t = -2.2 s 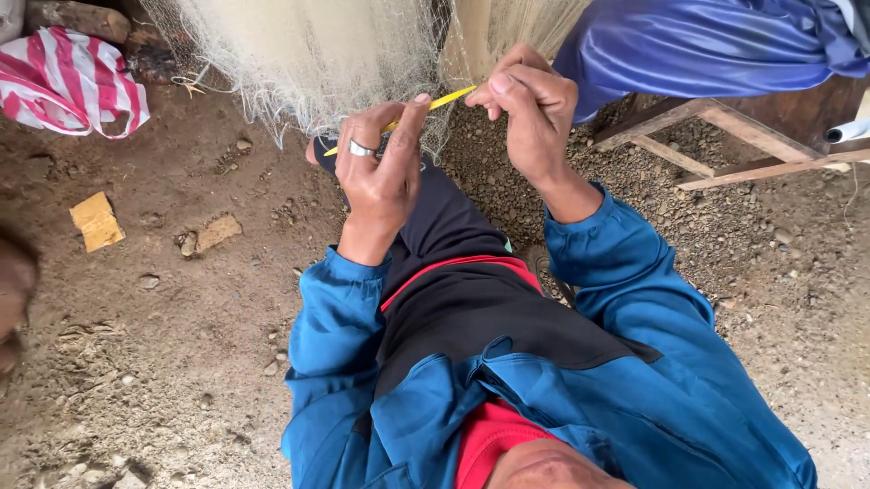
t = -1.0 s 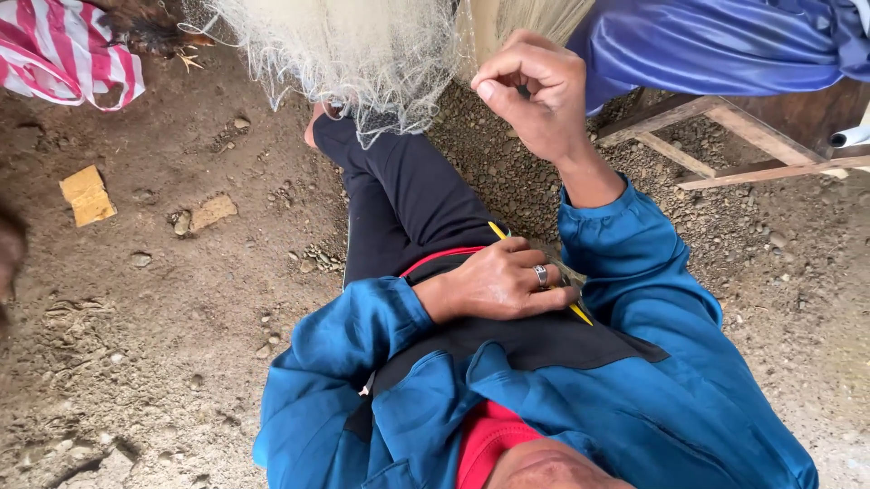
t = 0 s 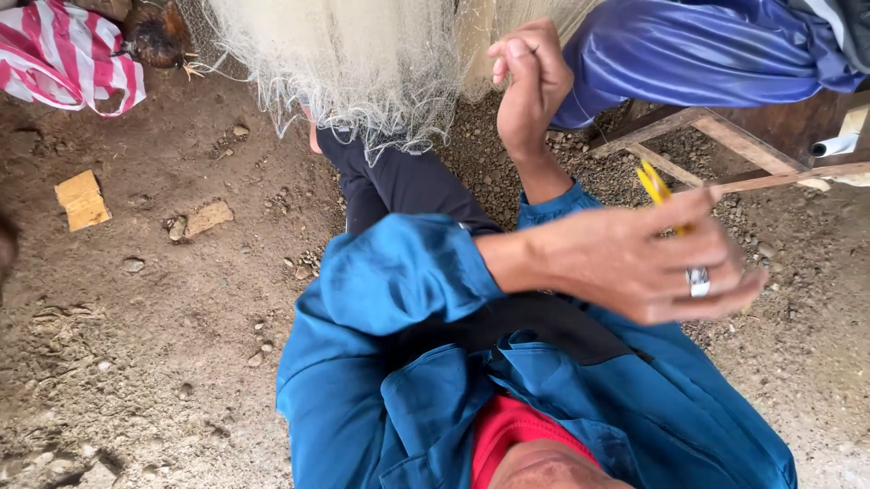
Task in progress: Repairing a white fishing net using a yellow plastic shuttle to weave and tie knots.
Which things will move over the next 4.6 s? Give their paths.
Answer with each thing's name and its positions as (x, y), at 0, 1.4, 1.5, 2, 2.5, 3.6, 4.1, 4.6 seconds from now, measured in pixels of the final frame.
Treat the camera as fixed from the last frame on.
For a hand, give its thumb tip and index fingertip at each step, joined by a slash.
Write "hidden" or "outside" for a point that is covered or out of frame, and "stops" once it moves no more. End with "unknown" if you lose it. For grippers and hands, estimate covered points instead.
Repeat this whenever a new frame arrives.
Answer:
yellow plastic netting shuttle: (669, 211) (450, 107) (446, 108) (410, 130) (399, 108) (470, 89) (556, 3) outside
white fishing net: (351, 65) (332, 52) (331, 49) (354, 49) (376, 29) (349, 10) outside (432, 38)
left hand: (716, 252)/(769, 266) (465, 107)/(465, 84) (465, 111)/(464, 86) (435, 115)/(462, 90) (437, 90)/(460, 77) (483, 96)/(480, 89) outside outside
right hand: (515, 45)/(500, 58) (526, 77)/(510, 94) (525, 74)/(509, 91) (501, 103)/(498, 93) (495, 105)/(494, 96) (468, 112)/(466, 100) (493, 93)/(485, 91) (502, 85)/(495, 81)

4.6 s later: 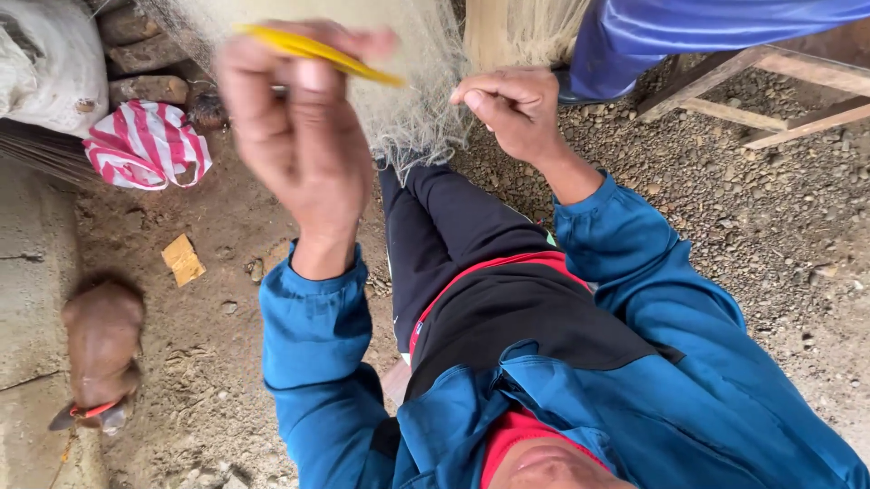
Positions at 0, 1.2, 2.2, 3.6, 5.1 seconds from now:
yellow plastic netting shuttle: (322, 53) (352, 66) (493, 252) (641, 289) (643, 262)
white fishing net: (387, 75) (363, 51) (351, 78) (335, 102) (338, 98)
left hand: (317, 63)/(298, 45) (383, 67)/(414, 62) (522, 255)/(524, 255) (679, 309)/(696, 288) (678, 283)/(700, 259)
right hand: (467, 100)/(457, 99) (456, 96)/(447, 95) (481, 102)/(470, 103) (437, 87)/(451, 67) (473, 75)/(471, 61)

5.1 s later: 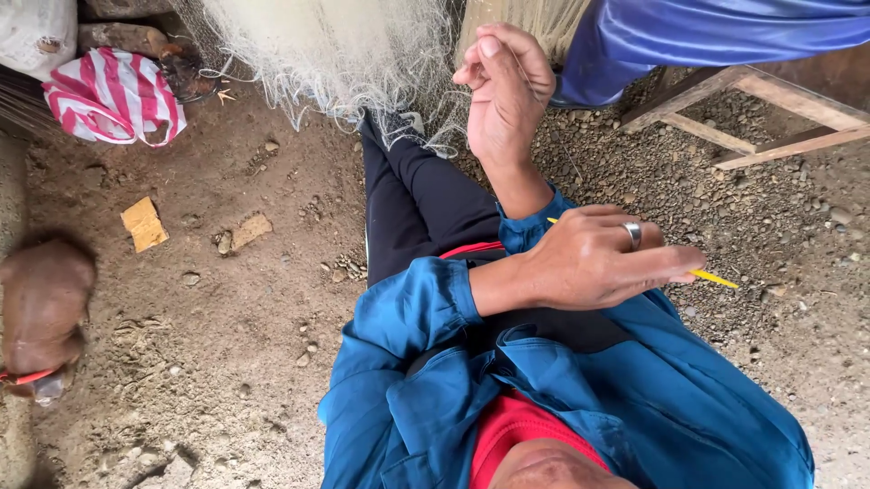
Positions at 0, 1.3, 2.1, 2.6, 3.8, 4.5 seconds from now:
yellow plastic netting shuttle: (643, 253) (473, 19) (466, 98) (480, 66) (469, 180) (588, 250)
white fishing net: (347, 57) (393, 60) (317, 27) (347, 34) (333, 59) (348, 75)
left hand: (676, 275)/(701, 253) (479, 20)/outside (442, 37)/(441, 56) (423, 6)/(427, 27) (495, 192)/(511, 194) (602, 264)/(638, 252)
right hand: (490, 48)/(490, 32) (476, 69)/(476, 52) (471, 101)/(469, 94) (481, 90)/(484, 86) (443, 123)/(440, 115) (434, 121)/(431, 107)

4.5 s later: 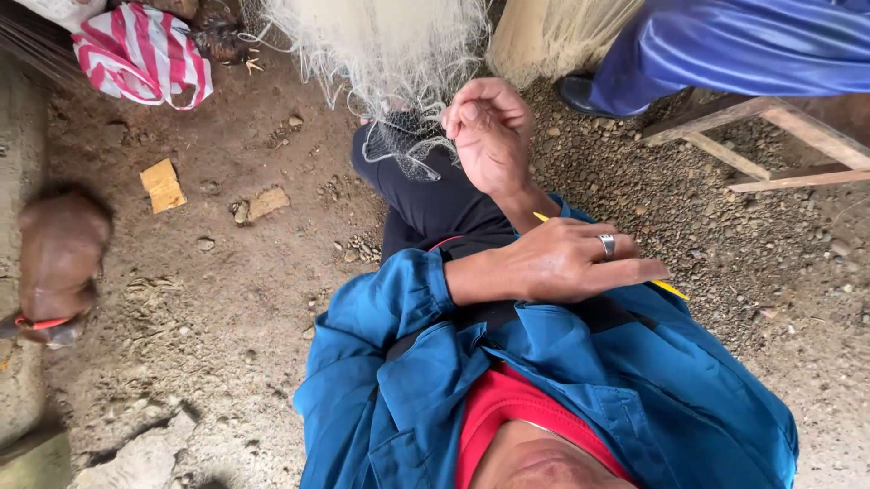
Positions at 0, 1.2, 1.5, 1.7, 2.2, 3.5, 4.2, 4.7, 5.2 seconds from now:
yellow plastic netting shuttle: (610, 255) (567, 257) (556, 256) (541, 260) (443, 214) (268, 185) (274, 193) (251, 221) (183, 218)
white fishing net: (387, 57) (394, 70) (389, 69) (383, 70) (368, 69) (340, 76) (332, 79) (306, 81) (306, 105)
left hand: (623, 270)/(663, 260) (585, 274)/(615, 261) (574, 273)/(601, 260) (560, 269)/(581, 256) (453, 220)/(448, 212) (268, 151)/(269, 154) (273, 160)/(273, 162) (256, 189)/(252, 188) (187, 188)/(190, 188)
right hand: (468, 112)/(467, 98) (424, 122)/(419, 109) (422, 118)/(420, 107) (422, 129)/(420, 118) (429, 94)/(397, 91) (372, 94)/(360, 93) (356, 118)/(342, 114) (340, 156)/(294, 116) (266, 149)/(226, 104)

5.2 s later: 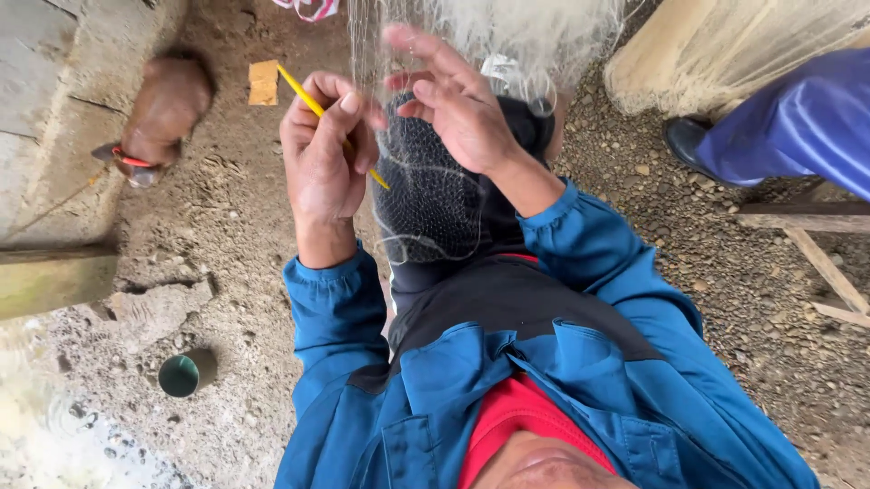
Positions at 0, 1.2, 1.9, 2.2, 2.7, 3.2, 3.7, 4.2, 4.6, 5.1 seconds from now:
yellow plastic netting shuttle: (333, 126) (324, 121) (373, 105) (381, 111) (380, 100) (398, 191) (561, 250) stops
white fishing net: (483, 68) (463, 70) (493, 63) (511, 51) (507, 43) (504, 43) (491, 47) (497, 39) (498, 39) (509, 39)
left hand: (350, 100)/(351, 102) (360, 103)/(358, 107) (409, 87)/(407, 91) (415, 90)/(411, 91) (414, 79)/(410, 85) (444, 160)/(438, 147) (615, 248)/(614, 228) (612, 245)/(616, 222) (604, 245)/(610, 223) (603, 251)/(607, 230)
right hand: (421, 94)/(407, 38) (505, 167)/(500, 163) (455, 118)/(466, 34) (451, 101)/(447, 84) (471, 96)/(467, 90) (452, 93)/(450, 72) (450, 83)/(447, 60) (454, 92)/(455, 83) (459, 106)/(462, 100) (473, 104)/(466, 101)

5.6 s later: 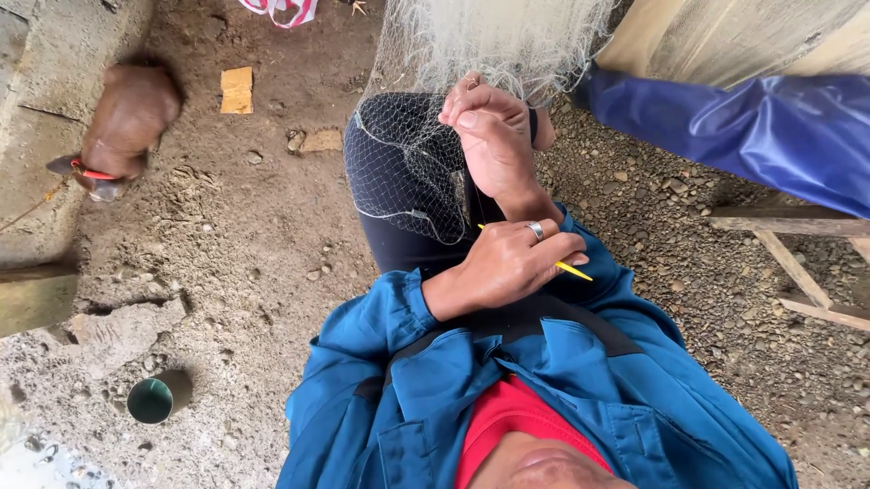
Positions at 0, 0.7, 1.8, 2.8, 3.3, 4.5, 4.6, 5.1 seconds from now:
yellow plastic netting shuttle: (536, 253) (258, 174) (414, 135) (472, 90) (416, 90) (372, 78) (388, 77) (448, 173)
white fishing net: (483, 57) (476, 54) (500, 59) (505, 47) (494, 54) (502, 59) stops
left hand: (576, 259)/(579, 239) (231, 192)/(220, 153) (419, 141)/(446, 103) (490, 79)/(488, 81) (450, 96)/(478, 83) (452, 85)/(460, 87) (447, 85)/(464, 90) (470, 201)/(486, 190)
right hand: (463, 120)/(459, 120) (485, 103)/(489, 106) (496, 118)/(494, 116) (456, 124)/(470, 122) (486, 104)/(485, 98) (482, 118)/(483, 113) (480, 120)/(481, 116) (482, 121)/(481, 122)

